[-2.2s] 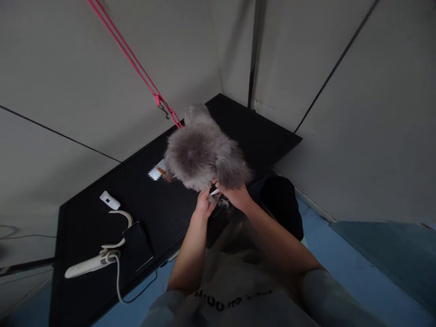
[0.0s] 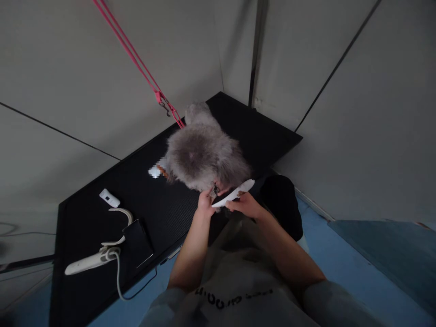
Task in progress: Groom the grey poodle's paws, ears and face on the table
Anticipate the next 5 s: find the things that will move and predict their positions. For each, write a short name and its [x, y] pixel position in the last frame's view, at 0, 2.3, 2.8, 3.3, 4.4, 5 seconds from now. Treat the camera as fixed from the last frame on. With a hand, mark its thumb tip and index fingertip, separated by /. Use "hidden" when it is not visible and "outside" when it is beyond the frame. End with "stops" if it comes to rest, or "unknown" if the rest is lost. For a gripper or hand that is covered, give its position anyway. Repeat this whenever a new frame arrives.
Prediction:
black and white electric clipper: [234, 193] hidden [227, 214] [229, 173] [264, 200] [266, 196]
grey poodle: [204, 150] [204, 148] [194, 156] [174, 171] [192, 144] [185, 144]
left hand: [213, 181]/[218, 183] [204, 179]/[201, 177] [214, 175]/[216, 182] unknown

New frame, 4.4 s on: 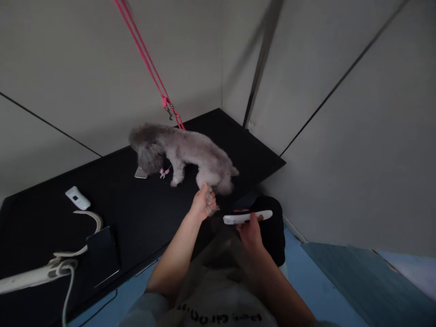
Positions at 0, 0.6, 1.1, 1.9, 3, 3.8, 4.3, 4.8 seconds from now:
black and white electric clipper: [248, 216] [251, 213] [239, 197] [243, 213] [249, 230] [263, 223] [256, 220] [263, 231]
left hand: [209, 181]/[212, 193] [209, 180]/[210, 188] [213, 180]/[213, 189] [212, 175]/[214, 186] [219, 181]/[218, 182] [219, 174]/[218, 183] stops
right hand: [247, 211]/[243, 213] [243, 218]/[247, 205] [223, 209]/[223, 200] [224, 218]/[227, 206] [233, 234]/[236, 219] [253, 219]/[259, 214] [249, 218]/[253, 211] [246, 227]/[251, 214]

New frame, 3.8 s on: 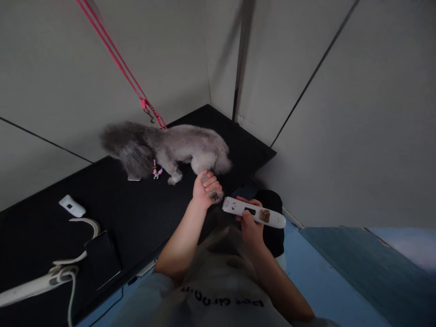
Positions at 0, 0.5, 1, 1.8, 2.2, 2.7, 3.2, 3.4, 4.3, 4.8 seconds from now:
black and white electric clipper: [253, 213] [246, 210] [252, 219] [244, 226] [226, 234] [229, 230] [236, 223] [236, 222] [234, 231] [235, 226]
right hand: [243, 210]/[249, 204] [239, 208]/[243, 202] [235, 218]/[241, 205] [228, 224]/[231, 211] [219, 228]/[211, 218] [219, 232]/[213, 218] [224, 222]/[225, 209] [222, 221]/[221, 207] [217, 225]/[221, 214] [220, 227]/[222, 214]

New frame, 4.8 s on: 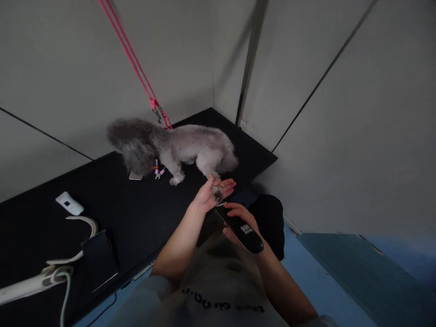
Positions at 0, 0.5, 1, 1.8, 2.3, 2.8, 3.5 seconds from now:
black and white electric clipper: [240, 229] [245, 225] [243, 222] [244, 205] [246, 213] [249, 213] [238, 213]
right hand: [224, 230]/[227, 216] [228, 220]/[236, 210] [224, 222]/[230, 209] [231, 207]/[234, 196] [231, 212]/[237, 202] [230, 211]/[239, 202] [224, 213]/[233, 202]

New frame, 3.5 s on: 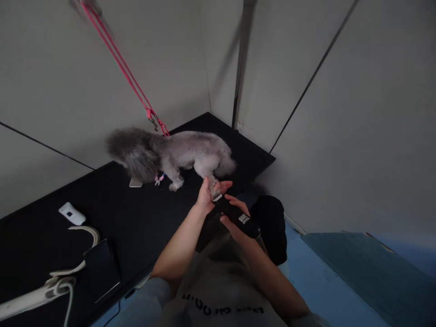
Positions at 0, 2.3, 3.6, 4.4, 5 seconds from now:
black and white electric clipper: [236, 216] hidden [263, 219] [262, 220] [255, 234]
grey poodle: [175, 153] [169, 167] stops
left hand: [208, 173]/[213, 190] [220, 181]/[222, 196] [223, 179]/[223, 191] [231, 183]/[232, 197] [228, 183]/[227, 196]

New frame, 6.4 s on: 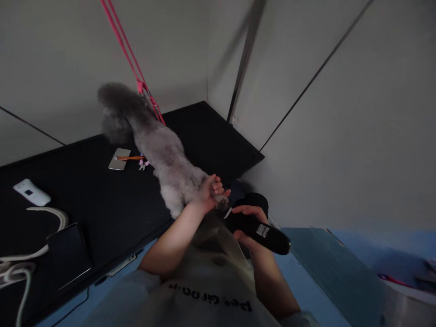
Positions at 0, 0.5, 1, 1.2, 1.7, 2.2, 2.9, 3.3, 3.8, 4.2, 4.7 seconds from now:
black and white electric clipper: [258, 231] [252, 228] [254, 227] [250, 227] [243, 219] [247, 218] [242, 208] [253, 206] [246, 212] [240, 221] [244, 223]
left hand: [215, 176]/[216, 180] [214, 174]/[215, 178] [210, 174]/[212, 177] [208, 173]/[209, 176] [196, 168]/[215, 176] [197, 170]/[223, 179] [201, 170]/[225, 183] [201, 171]/[225, 181] [204, 171]/[225, 177] stops
right hand: [232, 231]/[241, 213] [234, 223]/[241, 213] [230, 219]/[239, 210] [229, 219]/[237, 210] [225, 214]/[236, 206] [229, 217]/[236, 205] [228, 212]/[230, 199] [230, 206]/[238, 196] [230, 207]/[241, 199] [221, 212]/[235, 206] [226, 214]/[240, 209]

